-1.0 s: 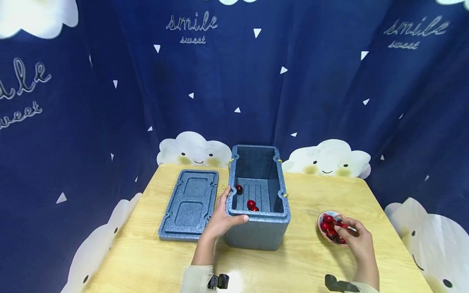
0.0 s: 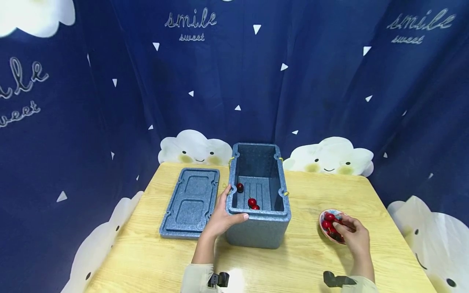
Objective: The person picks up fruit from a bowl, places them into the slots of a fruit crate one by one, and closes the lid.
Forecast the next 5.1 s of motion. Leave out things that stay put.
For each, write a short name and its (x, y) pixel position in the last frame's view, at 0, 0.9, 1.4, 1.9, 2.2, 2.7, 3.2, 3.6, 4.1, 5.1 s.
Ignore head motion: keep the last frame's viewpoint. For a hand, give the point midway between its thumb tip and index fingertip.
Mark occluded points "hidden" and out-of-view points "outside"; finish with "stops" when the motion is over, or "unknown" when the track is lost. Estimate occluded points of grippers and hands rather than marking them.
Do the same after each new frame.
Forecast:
bright red cherry: (330, 217) (330, 217) (331, 217) (330, 217) (330, 217) (338, 215) (339, 208) (336, 203) (334, 194) (321, 177)
right hand: (339, 219) (335, 218) (334, 219) (335, 220) (336, 219) (340, 215) (340, 209) (337, 202) (334, 193) (322, 178)

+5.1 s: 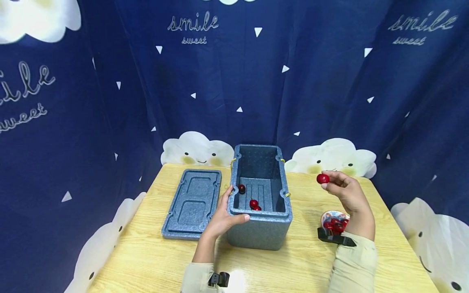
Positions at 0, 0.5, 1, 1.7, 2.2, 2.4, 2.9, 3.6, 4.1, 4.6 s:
bright red cherry: (322, 178) (311, 174) (295, 173) (276, 172) (265, 175) (263, 177) (255, 186) hidden hidden hidden
right hand: (323, 179) (312, 176) (296, 175) (278, 172) (267, 176) (266, 178) (265, 179) (294, 185) (313, 195) (327, 205)

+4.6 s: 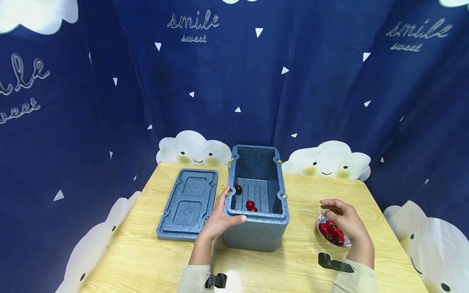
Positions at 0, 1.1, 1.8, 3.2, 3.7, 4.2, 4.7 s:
dark red cherry: (334, 229) (334, 229) (334, 229) (335, 227) (338, 223) (340, 216) (338, 208)
right hand: (323, 207) (342, 228) (339, 228) (336, 228) (339, 222) (341, 217) (337, 207)

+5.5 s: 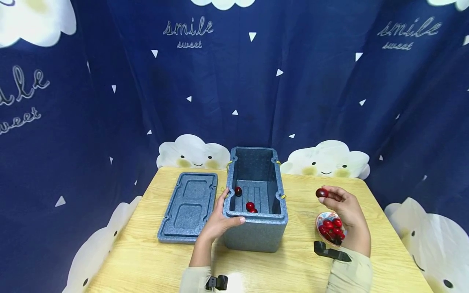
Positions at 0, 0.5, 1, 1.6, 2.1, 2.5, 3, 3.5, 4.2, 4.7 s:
dark red cherry: (322, 193) (313, 186) (303, 179) (287, 174) (271, 174) (259, 181) (255, 188) hidden hidden hidden
right hand: (322, 193) (313, 186) (304, 180) (289, 175) (273, 176) (262, 182) (260, 186) (275, 185) (301, 193) (316, 205)

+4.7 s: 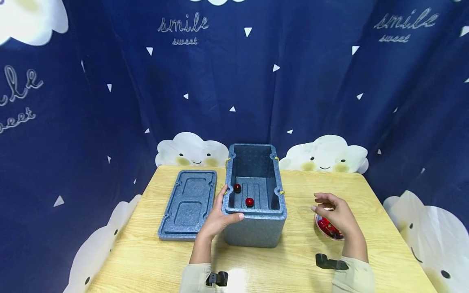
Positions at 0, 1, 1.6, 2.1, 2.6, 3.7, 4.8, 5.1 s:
bright red cherry: (322, 224) (322, 224) (322, 224) (322, 220) (322, 218) (325, 200) (309, 181) (304, 173)
right hand: (315, 200) (331, 219) (335, 225) (328, 222) (327, 219) (328, 200) (311, 181) (307, 174)

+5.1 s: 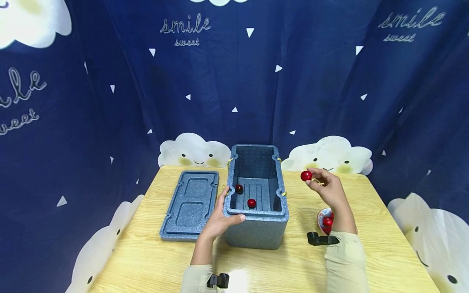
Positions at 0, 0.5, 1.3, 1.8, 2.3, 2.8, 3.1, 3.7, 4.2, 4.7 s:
bright red cherry: (306, 175) (300, 170) (272, 168) (257, 177) (262, 204) stops
right hand: (309, 176) (302, 170) (276, 168) (262, 176) (264, 176) (293, 185) (307, 191) (322, 206) (332, 216) (338, 217)

